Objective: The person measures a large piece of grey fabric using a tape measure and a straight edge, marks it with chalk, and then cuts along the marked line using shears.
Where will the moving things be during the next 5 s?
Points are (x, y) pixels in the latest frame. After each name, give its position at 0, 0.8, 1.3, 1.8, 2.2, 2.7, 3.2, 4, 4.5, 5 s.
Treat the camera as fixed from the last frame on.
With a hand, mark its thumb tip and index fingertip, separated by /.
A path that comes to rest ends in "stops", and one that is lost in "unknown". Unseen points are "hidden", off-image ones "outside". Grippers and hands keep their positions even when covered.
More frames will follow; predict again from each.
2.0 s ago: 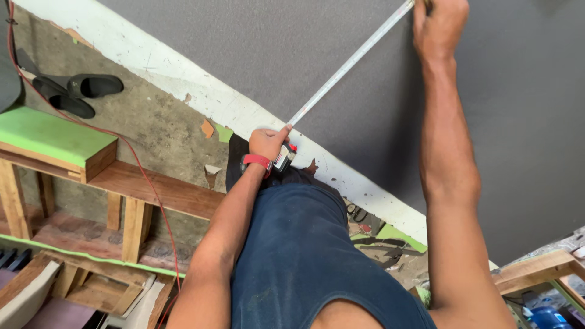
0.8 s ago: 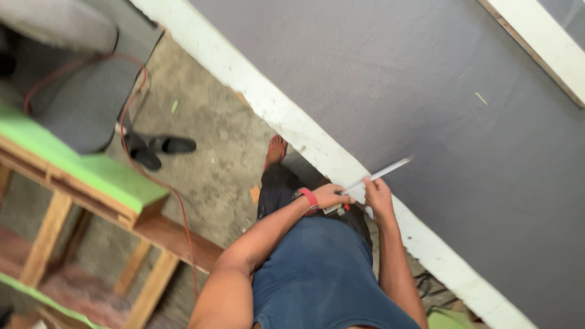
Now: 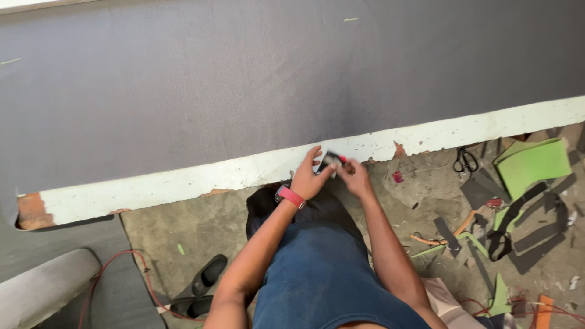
black and red tape measure: (332, 163) (309, 156) stops
long white wooden straight edge: (27, 4) (27, 4) (27, 4) (27, 4) (27, 4) outside outside (389, 23) (389, 37) (390, 37)
left hand: (334, 170)/(319, 150) (418, 142)/(426, 126) (276, 171)/(285, 161) (68, 184)/(80, 198) (38, 34)/(29, 17) (107, 6)/outside (200, 33)/outside (381, 57)/(385, 23) (352, 53)/(348, 23) (346, 47)/(346, 22)
right hand: (336, 169)/(339, 164) (181, 222)/(172, 216) (115, 196)/(114, 187) (225, 170)/(225, 171) (161, 164)/(170, 172) (180, 191)/(183, 194) (218, 146)/(220, 149) (360, 153)/(357, 157) (431, 44)/(443, 55) (430, 36)/(448, 42)

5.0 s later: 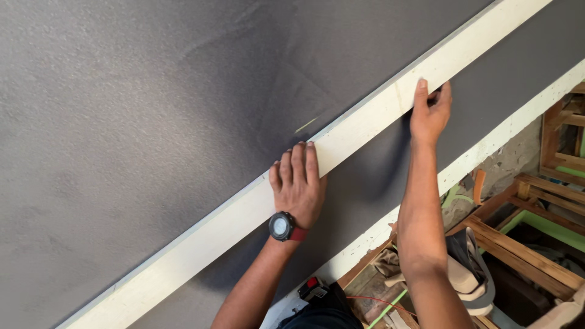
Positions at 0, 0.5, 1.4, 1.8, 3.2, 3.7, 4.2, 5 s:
yellow tailor's chalk: hidden hidden hidden hidden hidden (98, 272) (196, 210) (340, 121)
long white wooden straight edge: (370, 119) (377, 115) (379, 109) (388, 110) (241, 207) (174, 242) (226, 206) (242, 209)
left hand: (317, 173)/(307, 145) (319, 180)/(300, 148) (255, 214)/(237, 181) (253, 216)/(238, 183) (219, 242)/(189, 224) (167, 293)/(77, 305) (154, 294)/(119, 287) (183, 290)/(86, 297)
right hand: (421, 82)/(441, 74) (423, 81)/(438, 72) (431, 71)/(452, 67) (433, 75)/(453, 68) unknown

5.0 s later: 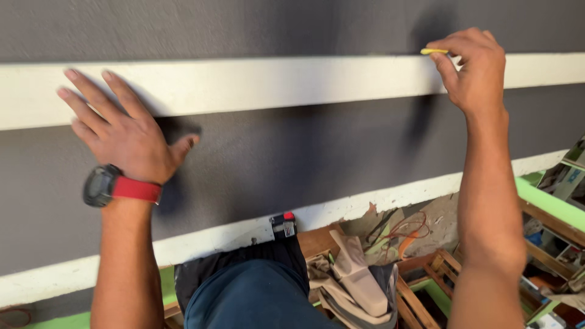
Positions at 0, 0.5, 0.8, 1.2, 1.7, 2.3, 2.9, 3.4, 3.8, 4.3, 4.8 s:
yellow tailor's chalk: (433, 51) (367, 44) (482, 51) (568, 56) (525, 63) outside outside outside outside outside hidden
long white wooden straight edge: (311, 80) (330, 73) (425, 78) (473, 76) (492, 84) (568, 81) outside outside (555, 82) (559, 74) (517, 74)
left hand: (191, 140)/(99, 75) (436, 135)/(441, 103) (436, 115)/(435, 89) (450, 141)/(457, 88) (479, 126)/(483, 93) outside (581, 128)/outside (582, 128)/(583, 88) (567, 126)/(560, 92) (574, 114)/(579, 86) (568, 99)/(571, 83)
right hand: (437, 60)/(430, 51) (368, 44)/(361, 38) unknown

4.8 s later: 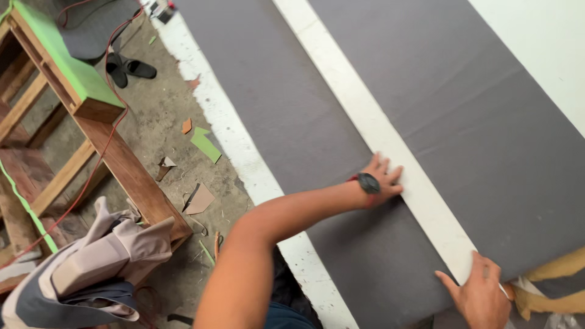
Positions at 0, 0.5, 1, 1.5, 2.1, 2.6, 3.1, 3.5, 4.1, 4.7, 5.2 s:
yellow tailor's chalk: hidden hidden hidden hidden (370, 129) (370, 123) (368, 125) (368, 125) (367, 123) (368, 131) (281, 78)
long white wooden straight edge: (356, 99) (353, 84) (319, 42) (294, 49) (278, 81) (276, 84) (273, 81) (275, 82) (271, 87) (296, 83) (330, 66)
left hand: (386, 196)/(400, 188) (359, 129)/(382, 115) (300, 43)/(321, 27) (300, 45)/(298, 3) (297, 48)/(288, 13) (297, 47)/(285, 12) (296, 47)/(286, 12) (296, 48)/(285, 12) (296, 46)/(284, 9) (292, 39)/(283, 4) (254, 3)/outside
right hand: (440, 276)/(476, 256) (432, 253)/(475, 236) (362, 149)/(394, 130) (347, 125)/(376, 104) (350, 124)/(378, 108) (350, 120)/(378, 102) (350, 125)/(376, 104) (350, 123)/(377, 104) (348, 123)/(375, 104) (350, 130)/(376, 110) unknown

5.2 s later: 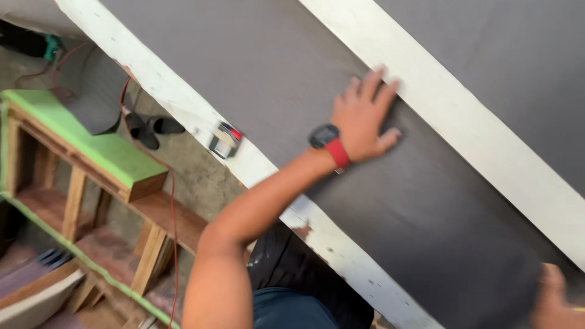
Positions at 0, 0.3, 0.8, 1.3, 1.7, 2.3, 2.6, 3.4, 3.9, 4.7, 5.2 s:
black and red tape measure: (226, 141) (226, 141) (226, 141) (226, 141) (226, 141) (226, 141) (226, 141) (226, 141) (226, 141) (226, 141) (231, 151)
yellow tailor's chalk: (470, 241) (380, 212) (337, 191) (266, 47) outside outside outside (198, 119) (214, 32) (187, 109) hidden
long white wooden straight edge: (430, 90) outside outside outside outside outside outside (226, 85) outside outside outside
left hand: (393, 134)/(390, 82) (260, 148)/(253, 112) (182, 217)/(176, 194) outside outside outside outside (81, 23)/outside outside outside (129, 25)/(124, 36)

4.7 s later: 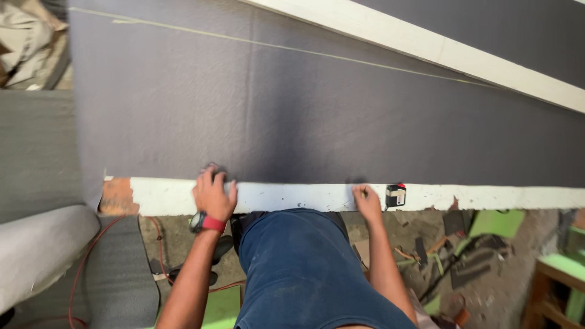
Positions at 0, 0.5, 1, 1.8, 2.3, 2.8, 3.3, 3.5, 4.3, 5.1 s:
yellow tailor's chalk: (364, 194) hidden hidden hidden (242, 204) (166, 207) (181, 201) (177, 203) (221, 204) hidden
large grey fabric sheet: (320, 96) (320, 96) (320, 96) (320, 96) (320, 96) (320, 96) (320, 96) (320, 96) (320, 96) (50, 69)
left hand: (236, 182)/(226, 166) (278, 176)/(275, 186) (255, 204)/(256, 206) (180, 176)/(183, 179) (241, 195)/(249, 186) (93, 90)/(75, 83) (109, 119)/(118, 116) (98, 154)/(110, 154) (107, 165)/(94, 159) (99, 52)/(91, 64)
right hand: (353, 186)/(352, 190) (393, 200)/(408, 196) (375, 200)/(401, 196) (285, 227)/(285, 225) (247, 199)/(245, 196) (168, 204)/(168, 199) (183, 201)/(181, 195) (179, 200)/(177, 195) (223, 205)/(219, 196) (100, 175)/(116, 188)

